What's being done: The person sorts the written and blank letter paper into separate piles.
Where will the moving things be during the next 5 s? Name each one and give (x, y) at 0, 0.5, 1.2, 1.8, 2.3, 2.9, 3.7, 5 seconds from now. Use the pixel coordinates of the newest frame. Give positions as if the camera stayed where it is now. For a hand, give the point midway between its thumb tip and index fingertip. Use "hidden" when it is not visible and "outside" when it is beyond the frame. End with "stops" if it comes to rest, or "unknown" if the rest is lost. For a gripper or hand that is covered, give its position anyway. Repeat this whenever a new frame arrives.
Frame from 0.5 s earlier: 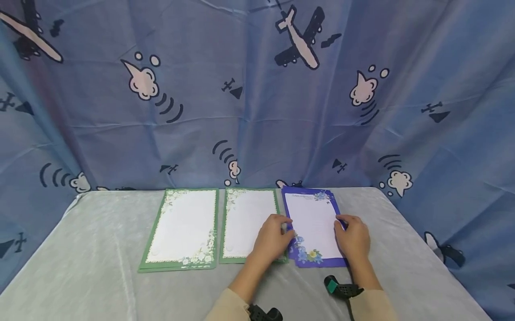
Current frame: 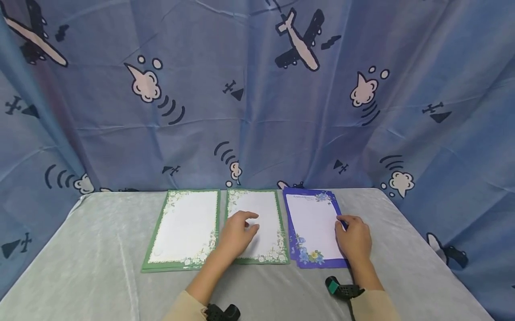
green-bordered floral letter sheet: (255, 225) (255, 225) (254, 224) (254, 224) (256, 222) (256, 219) (254, 210) (201, 204)
left hand: (267, 219) (239, 216) (241, 220) (241, 221) (242, 217) (238, 211) (236, 199) (184, 190)
right hand: (348, 219) (347, 219) (315, 206) (286, 221) (287, 220) (291, 211) (294, 203) (244, 193)

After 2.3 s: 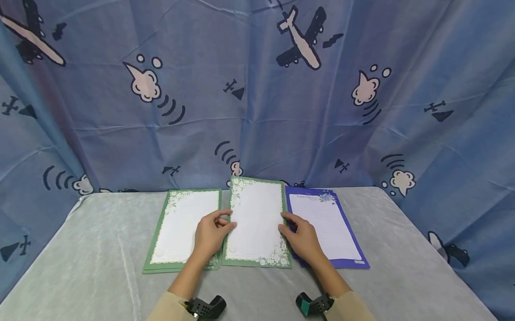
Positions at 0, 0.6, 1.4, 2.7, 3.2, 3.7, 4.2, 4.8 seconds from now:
green-bordered floral letter sheet: (257, 222) (257, 219) (256, 210) (203, 205) (195, 215) (189, 224) (189, 228) (188, 229)
left hand: (243, 217) (239, 211) (237, 199) (185, 191) (182, 200) (176, 209) (174, 216) (175, 221)
right hand: (289, 219) (293, 211) (296, 203) (246, 193) (237, 203) (230, 214) (229, 219) (222, 223)

